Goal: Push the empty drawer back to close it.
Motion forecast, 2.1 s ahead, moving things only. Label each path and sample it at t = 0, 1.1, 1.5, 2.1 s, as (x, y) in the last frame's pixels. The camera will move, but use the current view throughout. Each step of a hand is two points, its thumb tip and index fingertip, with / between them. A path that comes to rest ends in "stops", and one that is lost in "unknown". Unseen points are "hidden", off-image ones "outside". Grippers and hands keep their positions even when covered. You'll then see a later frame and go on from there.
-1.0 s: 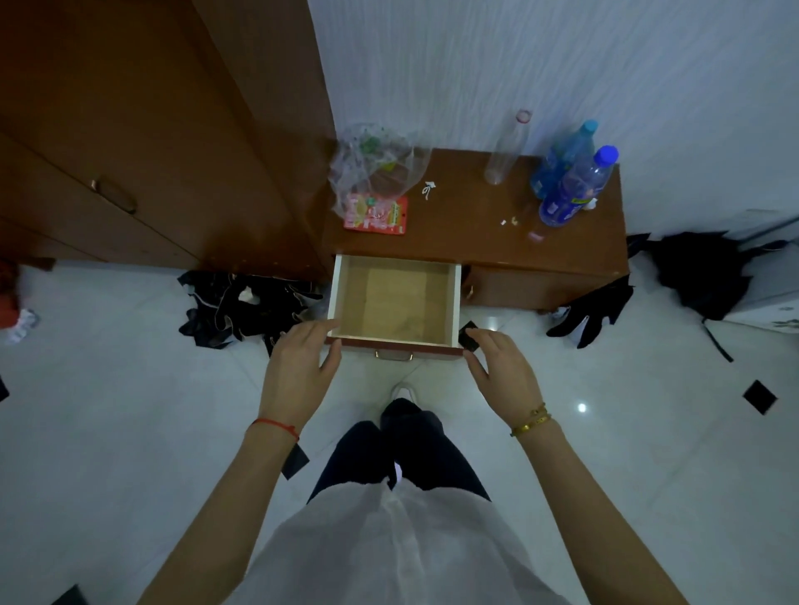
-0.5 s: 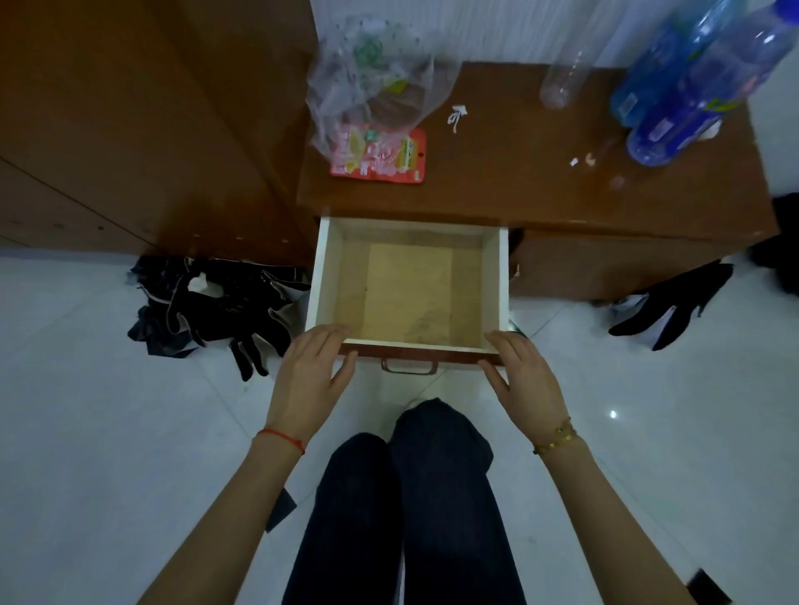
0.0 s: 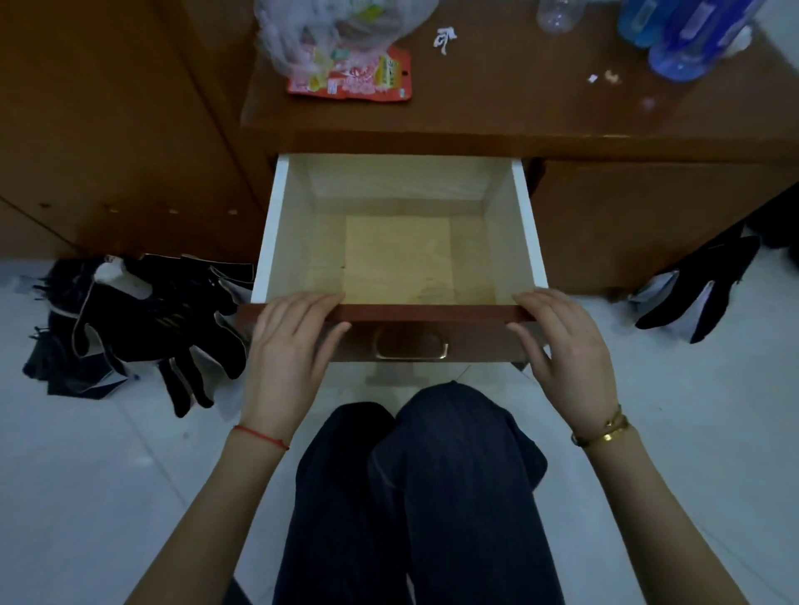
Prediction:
empty wooden drawer: (399, 262) (397, 222) (398, 224) (401, 210)
left hand: (343, 324)/(334, 297) (352, 243)/(344, 213) (310, 240)/(267, 215) (352, 244)/(306, 199)
right hand: (514, 324)/(522, 299) (494, 247)/(513, 214) (494, 258)/(532, 223) (488, 234)/(528, 193)

